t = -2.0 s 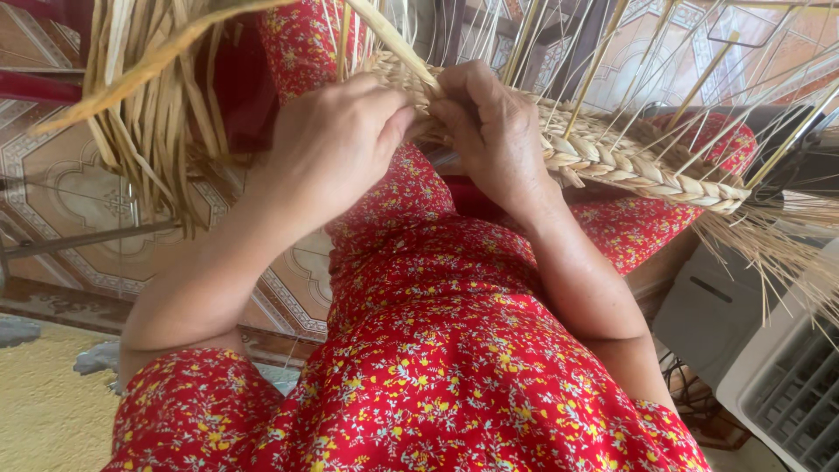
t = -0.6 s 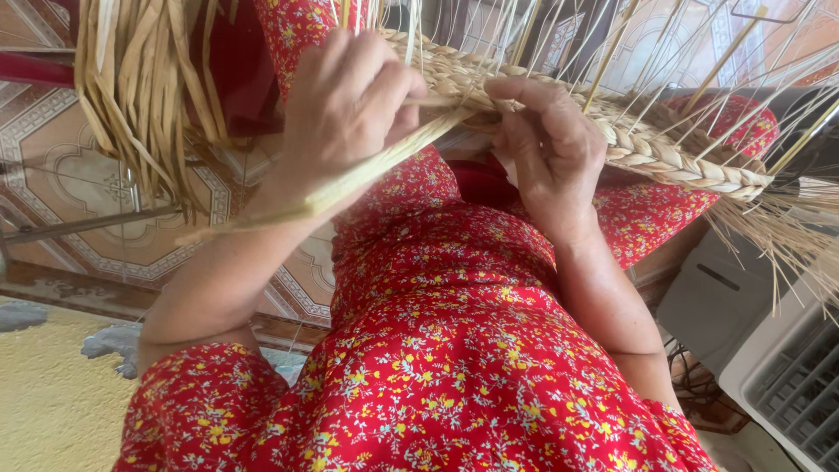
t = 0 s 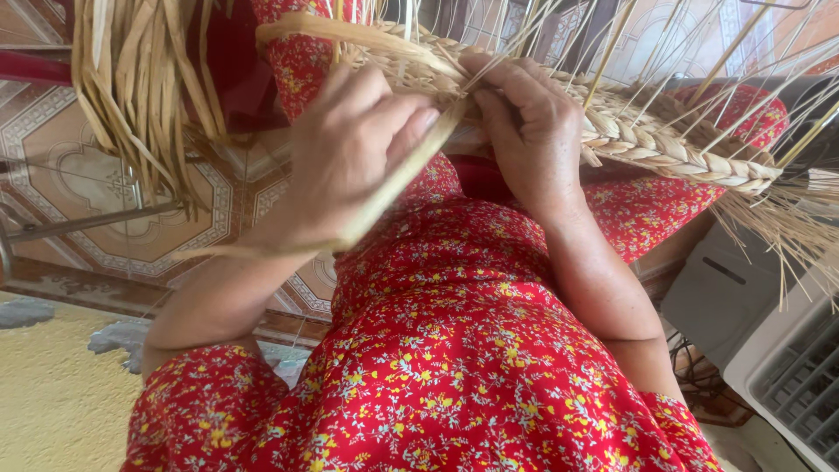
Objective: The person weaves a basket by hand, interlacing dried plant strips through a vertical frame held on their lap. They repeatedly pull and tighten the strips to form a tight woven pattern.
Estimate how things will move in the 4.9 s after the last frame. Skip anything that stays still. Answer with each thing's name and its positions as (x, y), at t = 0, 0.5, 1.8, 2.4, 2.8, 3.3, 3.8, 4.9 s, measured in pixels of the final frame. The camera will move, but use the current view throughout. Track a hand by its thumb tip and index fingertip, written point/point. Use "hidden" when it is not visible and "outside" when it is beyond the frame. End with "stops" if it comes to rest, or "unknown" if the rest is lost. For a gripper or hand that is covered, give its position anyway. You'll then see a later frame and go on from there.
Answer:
dried plant strip with tapered tip: (374, 210) (389, 202) (292, 102) (385, 140) (455, 108) (422, 90) (448, 16) hidden
narrow dried plant strip: (354, 37) (359, 38) hidden (356, 62) (303, 86) (362, 95) (417, 103) (410, 97)
left hand: (438, 122)/(422, 110) (464, 100)/(442, 112) (215, 2)/(210, 8) (232, 127)/outside (418, 109)/(428, 84) (389, 75)/(390, 65) (441, 29)/(446, 37) (387, 98)/(402, 70)
right hand: (485, 89)/(473, 57) (485, 85)/(480, 63) (469, 99)/(462, 69) (474, 77)/(476, 63) (502, 59)/(503, 46) (448, 105)/(451, 65) (466, 63)/(466, 55) (477, 44)/(485, 38)

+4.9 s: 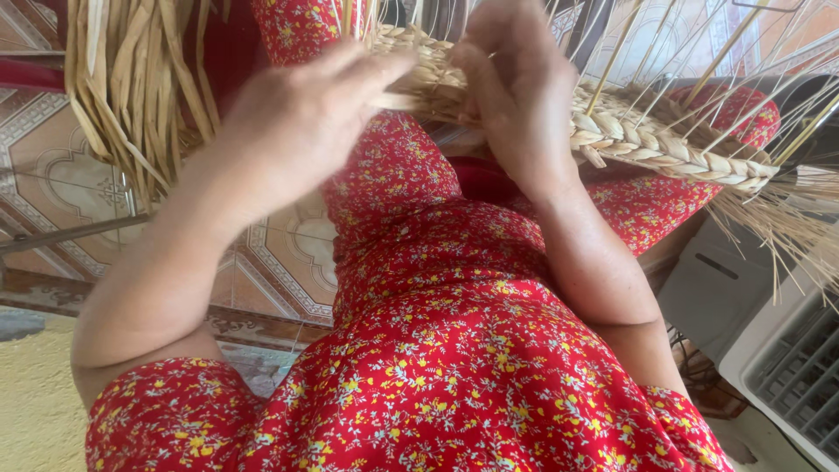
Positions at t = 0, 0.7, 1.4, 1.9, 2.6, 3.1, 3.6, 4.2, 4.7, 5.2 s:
woven basket with metal frame and upright stakes: (590, 102) (570, 102) (568, 103) (571, 106) (560, 104) (546, 96) (581, 102) (593, 110) (592, 102) (575, 98)
dried plant strip with tapered tip: hidden (401, 104) (361, 139) (397, 104) (246, 26) (250, 231) (202, 101) (195, 120) (184, 66) hidden
narrow dried plant strip: (400, 101) (428, 31) (351, 66) (230, 63) (373, 95) (332, 121) (291, 135) (242, 135) hidden hidden
long wide dried plant strip: hidden hidden hidden hidden hidden hidden hidden (93, 33) (127, 147) (134, 139)
left hand: (377, 101)/(392, 74) (412, 33)/(409, 51) (362, 86)/(330, 5) (360, 130)/(373, 63) outside/(383, 22) (323, 109)/(306, 99) unknown
right hand: (466, 48)/(473, 42) (433, 73)/(436, 65) (410, 80)/(405, 71) (425, 70)/(423, 49) (419, 52)/(411, 41) (371, 58)/(379, 62) (451, 97)/(435, 79) (432, 118)/(447, 48) (423, 125)/(450, 101) (417, 61)/(416, 55)

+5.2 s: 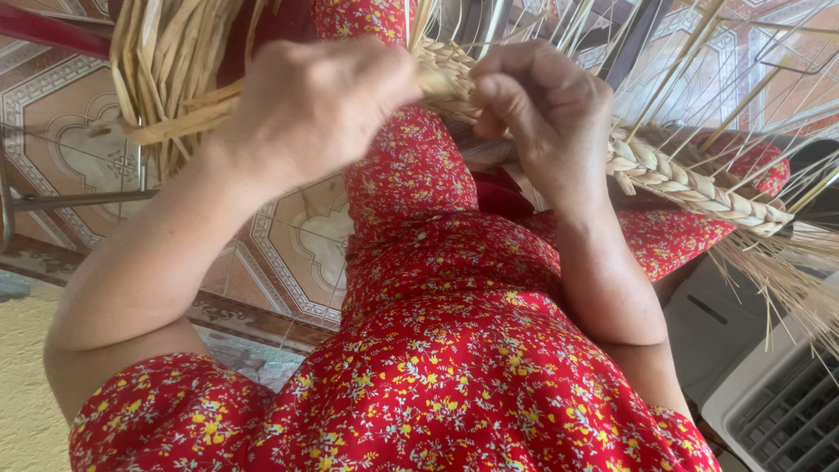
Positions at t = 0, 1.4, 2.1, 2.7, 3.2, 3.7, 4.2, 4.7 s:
woven basket with metal frame and upright stakes: (623, 131) (611, 132) (609, 129) (604, 127) (604, 128) (598, 125) stops
dried plant strip with tapered tip: hidden (385, 39) (390, 26) (424, 16) (433, 14) (415, 22) (324, 55) (289, 19)
long wide dried plant strip: (203, 118) (257, 86) (352, 80) (353, 119) (352, 121) (369, 152) (362, 120) (362, 88)
left hand: (421, 91)/(408, 89) (424, 125)/(438, 68) (382, 40)/(366, 21) (417, 46)/(442, 37) (409, 50)/(424, 39) (372, 46)/(383, 45) outside/(262, 12) (403, 108)/(392, 59)
right hand: (478, 78)/(477, 72) (460, 47)/(471, 49) (431, 60)/(435, 62) (436, 49)/(443, 50) (434, 56)/(437, 50) (450, 57)/(444, 45) stops

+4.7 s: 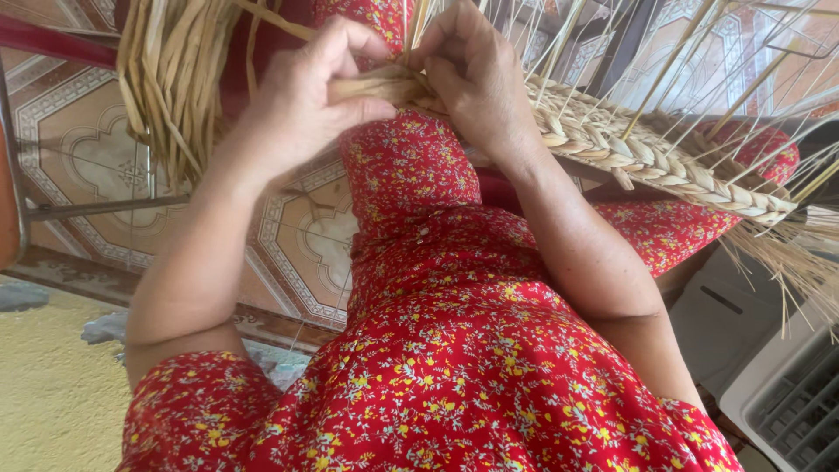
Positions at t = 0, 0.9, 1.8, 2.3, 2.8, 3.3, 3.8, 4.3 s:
woven basket with metal frame and upright stakes: (596, 115) (725, 93) (649, 54) (607, 85) (637, 93) (630, 81) (640, 87) (615, 86)
long wide dried plant strip: (354, 89) (430, 50) (542, 200) (689, 216) (687, 205) (577, 188) (586, 247) (599, 229)
left hand: (396, 108)/(383, 58) outside (509, 18)/outside (665, 252)/(730, 199) (651, 186)/(673, 182) (712, 172)/(721, 155) (673, 247)/(698, 256) (710, 205)/(720, 182)
right hand: (437, 54)/(427, 41) (519, 28)/(545, 19) (730, 195)/(749, 179) (715, 212)/(747, 203) (704, 214)/(740, 190) (693, 199)/(719, 192) (699, 218)/(726, 190) (709, 198)/(728, 194)

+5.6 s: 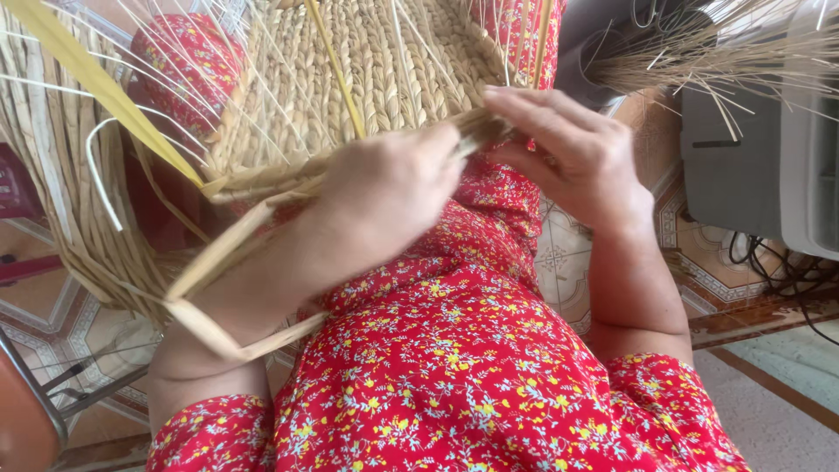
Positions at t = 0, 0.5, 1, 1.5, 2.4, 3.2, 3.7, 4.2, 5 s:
woven basket with metal frame and upright stakes: (361, 72) (358, 70) (355, 63) (357, 64) (362, 53) (340, 36) (358, 64) (354, 65) (360, 61)
long wide dried plant strip: (223, 249) (231, 249) (247, 275) (244, 274) (301, 139) (312, 167) (196, 276) (227, 214) (233, 246)
left hand: (454, 157)/(439, 162) (453, 123)/(460, 93) (453, 205)/(438, 88) (405, 142)/(398, 140) (434, 121)/(430, 98) (408, 146)/(450, 60) (378, 183)/(380, 164) (420, 137)/(408, 140) (435, 99)/(428, 87)
right hand: (506, 137)/(506, 102) (494, 103)/(504, 90) (472, 106)/(473, 94) (480, 104)/(486, 100) (470, 103)/(477, 93) (469, 100)/(466, 85) (469, 107)/(480, 104) (471, 119)/(475, 96) (478, 97)/(484, 90)

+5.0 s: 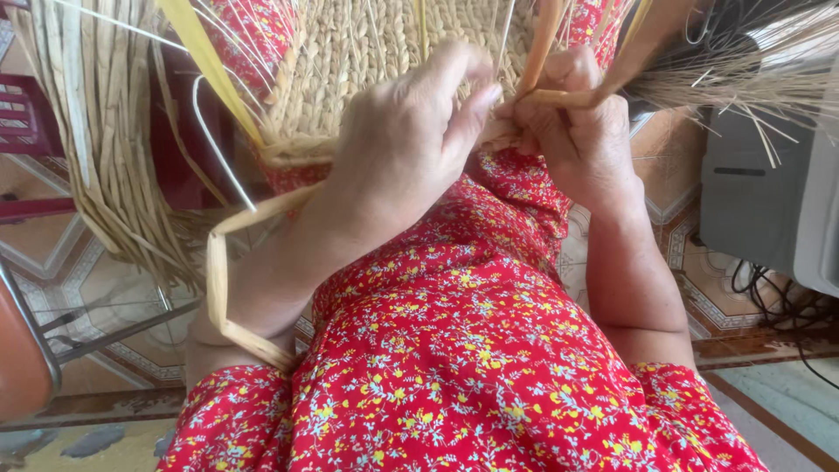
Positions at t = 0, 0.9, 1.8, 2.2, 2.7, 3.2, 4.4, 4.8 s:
long wide dried plant strip: (256, 214) (247, 257) (301, 141) (394, 196) (315, 119) (226, 277) (212, 240) (215, 232)
left hand: (494, 88)/(488, 75) (393, 127)/(391, 116) (436, 119)/(441, 81) (457, 103)/(465, 85) (411, 130)/(440, 115) (388, 186)/(381, 158) (435, 158)/(436, 119) (423, 87)/(422, 17)
right hand: (526, 94)/(535, 87) (487, 92)/(490, 93) (484, 104)/(488, 95) (502, 95)/(505, 94) (493, 83)/(494, 80) (472, 95)/(481, 95) (468, 95)/(487, 78) (450, 105)/(447, 110)

